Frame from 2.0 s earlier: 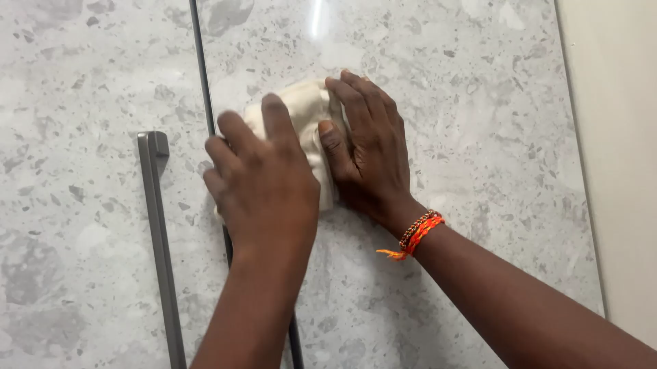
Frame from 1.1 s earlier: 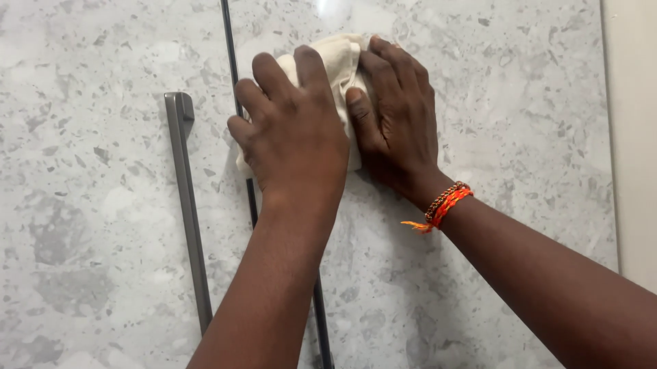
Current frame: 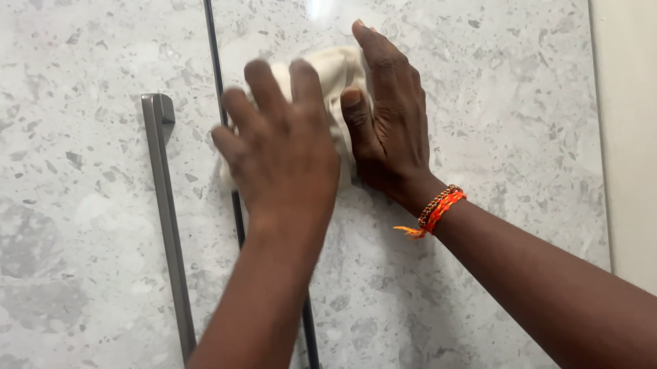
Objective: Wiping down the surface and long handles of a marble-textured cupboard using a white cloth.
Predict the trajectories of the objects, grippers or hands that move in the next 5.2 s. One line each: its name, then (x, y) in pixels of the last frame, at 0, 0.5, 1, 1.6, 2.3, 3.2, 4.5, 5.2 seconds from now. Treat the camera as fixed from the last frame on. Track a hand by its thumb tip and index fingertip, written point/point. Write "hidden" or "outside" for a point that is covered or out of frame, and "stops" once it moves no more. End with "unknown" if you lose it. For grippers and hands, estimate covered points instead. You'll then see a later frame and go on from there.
white folded cloth: (296, 118) (297, 108) (306, 145) (302, 102) (319, 187) (302, 116) (302, 112) (295, 139)
left hand: (300, 124)/(287, 74) (301, 110)/(275, 50) (318, 152)/(285, 82) (313, 102)/(281, 44) (317, 193)/(278, 128) (308, 117)/(275, 50) (303, 108)/(281, 46) (288, 175)/(260, 61)
right hand: (347, 92)/(365, 33) (345, 94)/(360, 41) (341, 98)/(360, 50) (340, 99)/(372, 50) (342, 96)/(369, 47) (349, 92)/(388, 34) (355, 94)/(369, 60) (310, 126)/(292, 69)

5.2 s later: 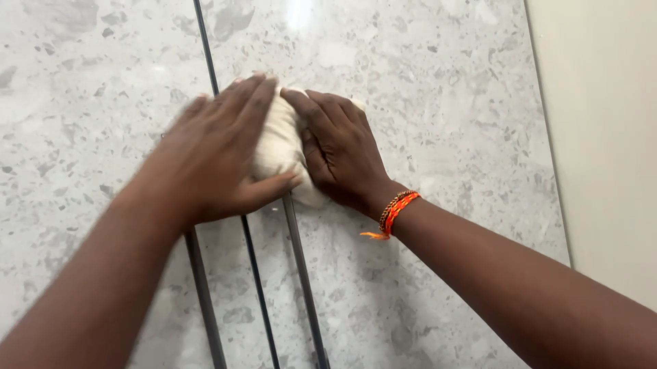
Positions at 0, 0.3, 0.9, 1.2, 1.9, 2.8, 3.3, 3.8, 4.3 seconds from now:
white folded cloth: (293, 144) (279, 140) (294, 163) (289, 148) (290, 133) (286, 125) (303, 134) (336, 97) (344, 138)
left hand: (289, 175)/(259, 80) (212, 166)/(207, 150) (190, 154)/(164, 148) (192, 162)/(192, 177) (191, 170)/(202, 196) (186, 173)/(199, 202) (184, 177)/(195, 205) stops
right hand: (305, 132)/(287, 85) (286, 135)/(288, 95) (252, 160)/(278, 120) (245, 139)/(252, 94) (244, 128)/(247, 81) (241, 113)/(242, 66) (303, 136)/(296, 95) (337, 83)/(344, 60) (308, 141)/(311, 98)

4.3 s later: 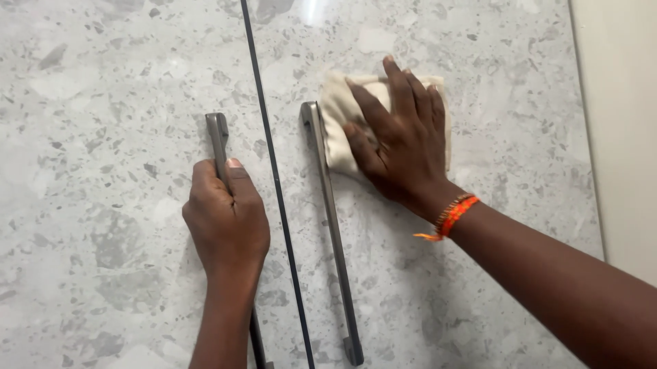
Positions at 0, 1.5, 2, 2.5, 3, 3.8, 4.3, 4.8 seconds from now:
white folded cloth: (385, 125) (412, 121) (557, 89) (428, 120) (560, 92) (493, 111) (485, 109) (458, 129)
right hand: (350, 127)/(353, 84) (355, 150)/(365, 94) (523, 98)/(546, 57) (375, 148)/(387, 92) (528, 95)/(550, 60) (456, 128)/(469, 80) (443, 110)/(464, 74) (415, 156)/(423, 102)

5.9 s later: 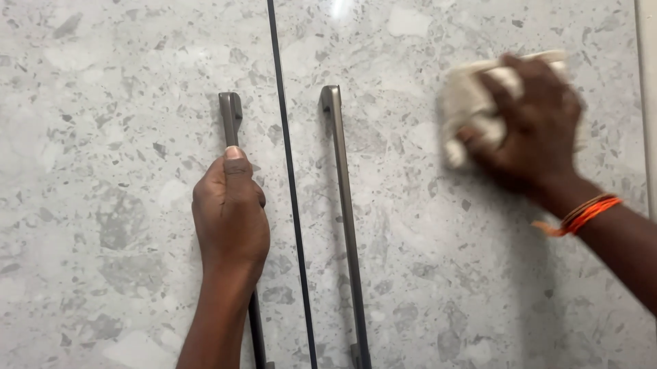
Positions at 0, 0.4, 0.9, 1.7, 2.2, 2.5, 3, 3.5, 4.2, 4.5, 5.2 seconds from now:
white folded cloth: (509, 110) (600, 108) (469, 155) (537, 138) (501, 149) (604, 130) (450, 178) (470, 167) (421, 193) (412, 191) (417, 230)
left hand: (229, 145)/(258, 186) (237, 142)/(257, 189) (234, 146)/(251, 193) (236, 144)/(256, 188) (238, 147)/(256, 189) (236, 143)/(254, 186) (233, 148)/(250, 190) (231, 150)/(247, 192) stops
right hand: (462, 137)/(479, 81) (563, 107)/(599, 69) (416, 192)/(425, 131) (496, 141)/(529, 104) (456, 179)/(472, 122) (563, 136)/(597, 95) (396, 193)/(422, 141) (418, 190)/(440, 132) (363, 224)/(375, 162) (352, 218)/(372, 160) (359, 264)/(374, 201)

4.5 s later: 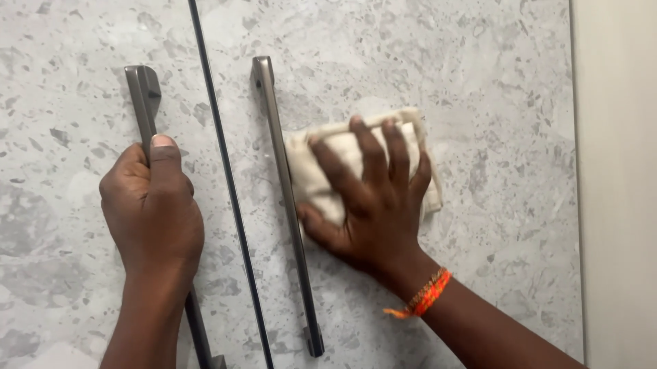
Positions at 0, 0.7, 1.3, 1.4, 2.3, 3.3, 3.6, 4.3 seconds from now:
white folded cloth: (363, 172) (369, 212) (377, 199) (387, 189) (310, 111) (284, 129) (293, 201) (258, 128)
right hand: (304, 203)/(321, 141) (313, 250)/(325, 184) (321, 233)/(331, 169) (332, 223)/(346, 159) (261, 110)/(291, 66) (238, 126)/(262, 42) (251, 217)/(268, 138) (220, 136)/(255, 57)

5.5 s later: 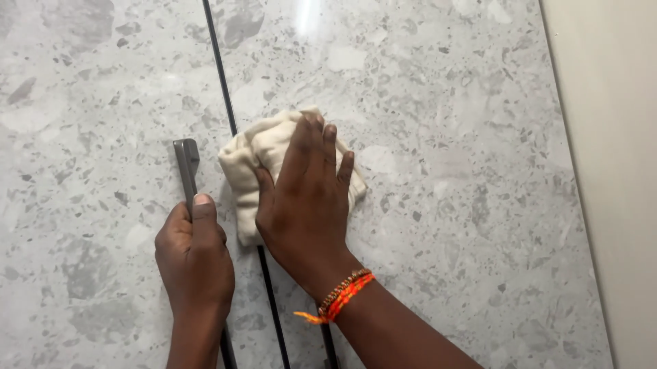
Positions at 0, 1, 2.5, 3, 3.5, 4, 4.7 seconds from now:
white folded cloth: (289, 174) (301, 219) (374, 165) (388, 194) (403, 200) (394, 186) (371, 186)
left hand: (201, 193)/(219, 231) (214, 192)/(220, 217) (305, 150)/(276, 127) (306, 146)/(296, 162) (289, 152)/(251, 181) (282, 155)/(298, 116) (281, 142)/(294, 102)
right hand: (261, 168)/(306, 121) (271, 224)/(313, 164) (330, 195)/(330, 130) (336, 230)/(332, 175) (357, 239)/(353, 181) (339, 223)/(336, 169) (357, 229)/(340, 179)

